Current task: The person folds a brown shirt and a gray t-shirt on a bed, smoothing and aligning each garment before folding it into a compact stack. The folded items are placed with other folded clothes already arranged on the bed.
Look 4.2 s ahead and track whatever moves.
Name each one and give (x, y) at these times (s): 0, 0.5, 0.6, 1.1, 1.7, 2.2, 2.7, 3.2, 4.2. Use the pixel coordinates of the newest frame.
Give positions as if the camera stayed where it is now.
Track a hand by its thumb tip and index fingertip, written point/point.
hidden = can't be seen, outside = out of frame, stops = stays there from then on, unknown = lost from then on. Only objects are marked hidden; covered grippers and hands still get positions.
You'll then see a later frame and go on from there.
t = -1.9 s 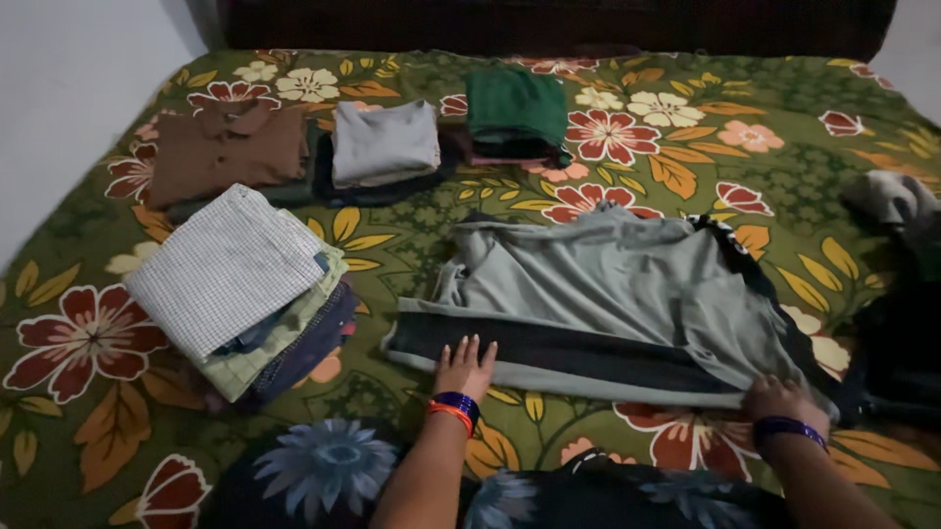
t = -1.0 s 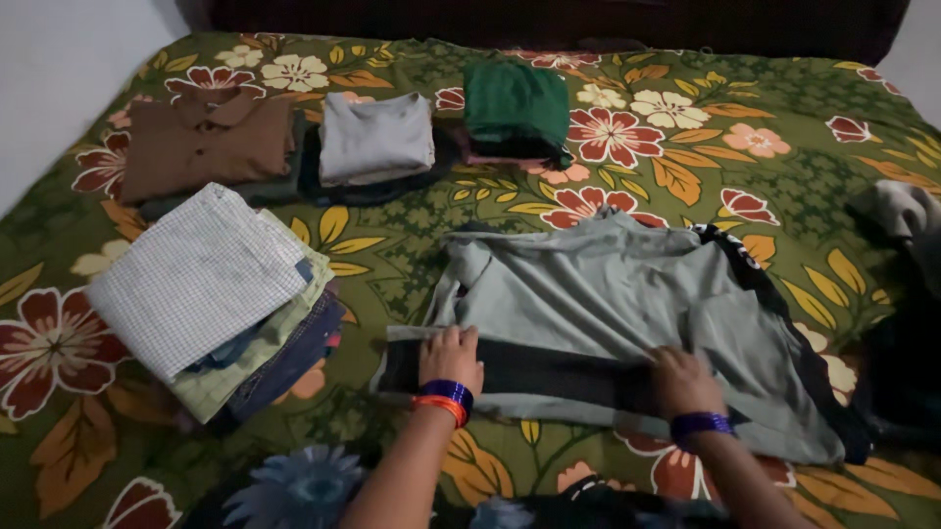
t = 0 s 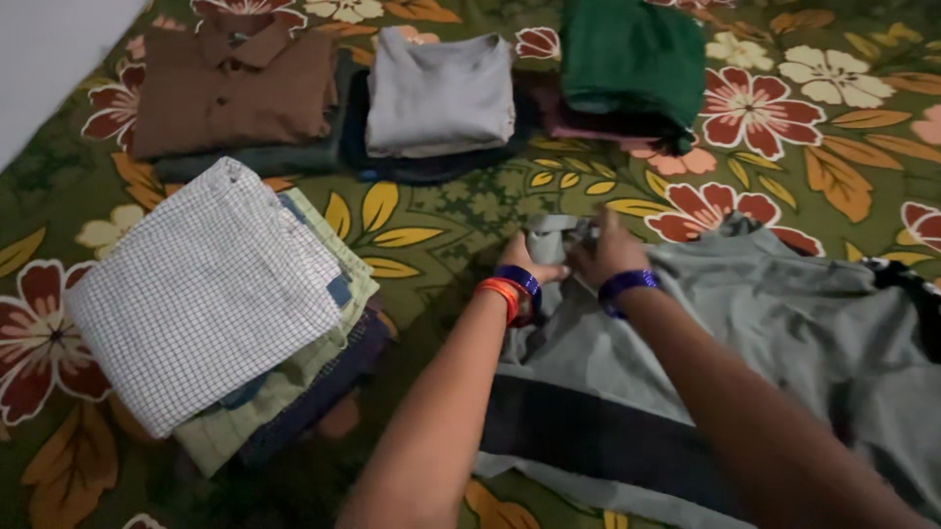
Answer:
gray t-shirt with black panels: (720, 367) (666, 344) (662, 345) (664, 338) (679, 347) (682, 375) (692, 382) (689, 387) (689, 396)
left hand: (568, 270)/(539, 236) (506, 257)/(461, 225) (500, 254)/(464, 229) (472, 198)/(448, 161) (498, 311)/(465, 298) (485, 349)/(469, 349) (482, 354)/(487, 359) (440, 414)/(421, 405) (432, 416)/(413, 392)
right hand: (572, 249)/(595, 216) (596, 180)/(605, 177) (598, 181)/(606, 176) (555, 203)/(563, 187) (500, 320)/(504, 304) (476, 425)/(492, 373) (511, 386)/(512, 370) (506, 383)/(509, 373) (557, 471)/(565, 413)

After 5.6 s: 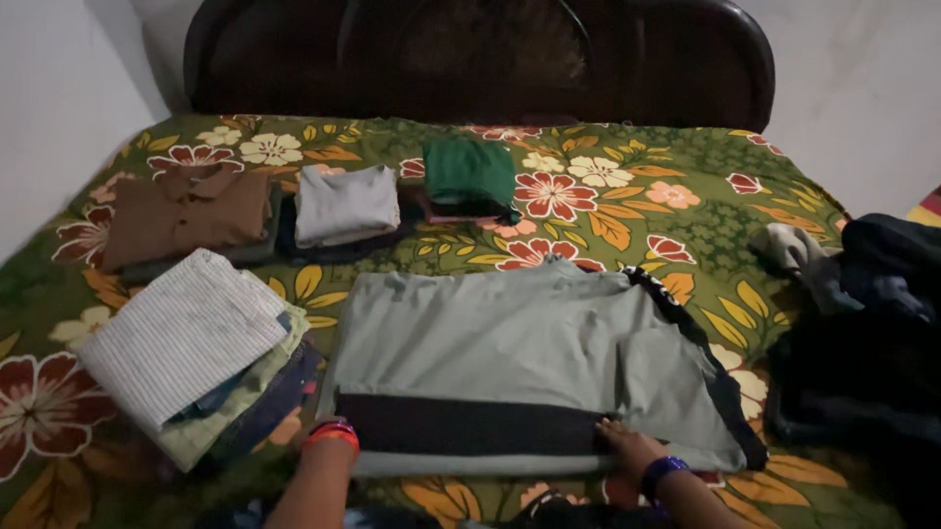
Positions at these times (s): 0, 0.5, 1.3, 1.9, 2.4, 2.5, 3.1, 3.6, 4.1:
gray t-shirt with black panels: (529, 367) (517, 353) (538, 362) (541, 368) (526, 358) (522, 366) (523, 384) (518, 391) (517, 398)
left hand: (348, 449)/(331, 419) (455, 379)/(443, 343) (567, 262)/(555, 267) (576, 243)/(557, 234) (607, 291)/(595, 276) (610, 321)/(600, 308) (617, 379)/(645, 350) (620, 411)/(649, 369) (625, 430)/(650, 401)
right hand: (608, 455)/(589, 417) (603, 386)/(598, 382) (587, 276)/(589, 269) (628, 226)/(628, 212) (662, 284)/(652, 284) (664, 313)/(656, 315) (655, 321)/(664, 325) (667, 328)/(683, 337) (665, 313)/(679, 316)

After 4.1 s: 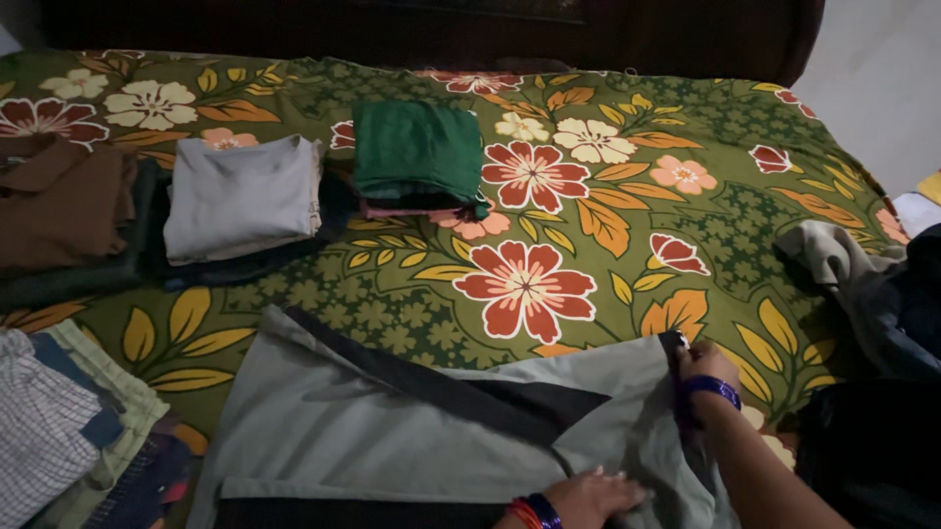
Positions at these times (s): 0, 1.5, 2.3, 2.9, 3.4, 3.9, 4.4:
gray t-shirt with black panels: (478, 463) (490, 486) (481, 481) (461, 491) (479, 483) (500, 480) (490, 505)
left hand: (614, 519)/(649, 486) (274, 478)/(289, 429) (299, 408)/(297, 400) (338, 426)/(333, 407) (426, 436)/(422, 419) (289, 444)/(282, 435) outside/(410, 458)
right hand: (675, 346)/(691, 348) (567, 454)/(555, 429) (477, 388)/(483, 371) (474, 464)/(465, 406) (476, 455)/(473, 437) (498, 474)/(483, 452) (521, 517)/(505, 467)

